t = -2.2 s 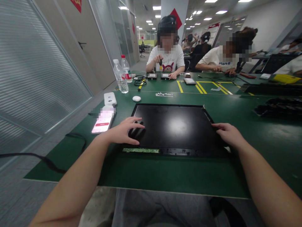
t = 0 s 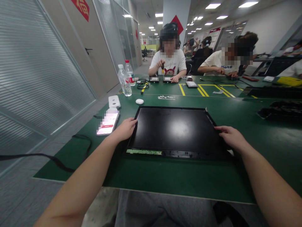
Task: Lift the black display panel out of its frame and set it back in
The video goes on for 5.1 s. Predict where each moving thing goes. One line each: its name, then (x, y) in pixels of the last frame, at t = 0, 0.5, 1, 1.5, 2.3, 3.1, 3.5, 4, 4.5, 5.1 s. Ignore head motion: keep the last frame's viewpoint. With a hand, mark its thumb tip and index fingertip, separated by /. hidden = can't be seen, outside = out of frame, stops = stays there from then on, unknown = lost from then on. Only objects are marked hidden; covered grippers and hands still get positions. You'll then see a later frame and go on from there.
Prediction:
black display panel: (176, 129) (176, 129) (176, 129) (176, 126) (176, 126) (175, 126) (175, 125) (175, 124) (177, 122) (186, 122)
left hand: (134, 125)/(139, 122) (135, 125)/(134, 122) (133, 124)/(137, 122) (137, 120)/(137, 116) (137, 119)/(135, 115) (139, 119)/(133, 113) (139, 116)/(138, 112) (138, 115)/(140, 111) (139, 118)/(138, 106) (133, 111)/(135, 108)

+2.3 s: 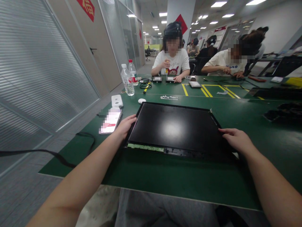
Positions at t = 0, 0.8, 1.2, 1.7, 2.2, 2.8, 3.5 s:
black display panel: (178, 127) (177, 126) (177, 125) (177, 124) (179, 123) (189, 122) hidden
left hand: (139, 118)/(137, 115) (141, 119)/(135, 113) (141, 115)/(140, 112) (140, 115)/(142, 110) (141, 117)/(141, 106) (135, 110)/(137, 107) (124, 121)/(115, 108)

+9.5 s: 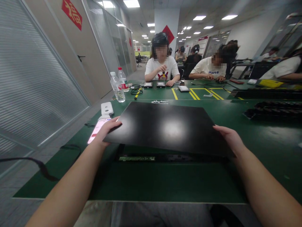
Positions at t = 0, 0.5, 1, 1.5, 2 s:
left hand: (124, 122)/(127, 118) (123, 122)/(125, 116) (126, 124)/(126, 120) (129, 127)/(129, 121) (131, 128)/(130, 122)

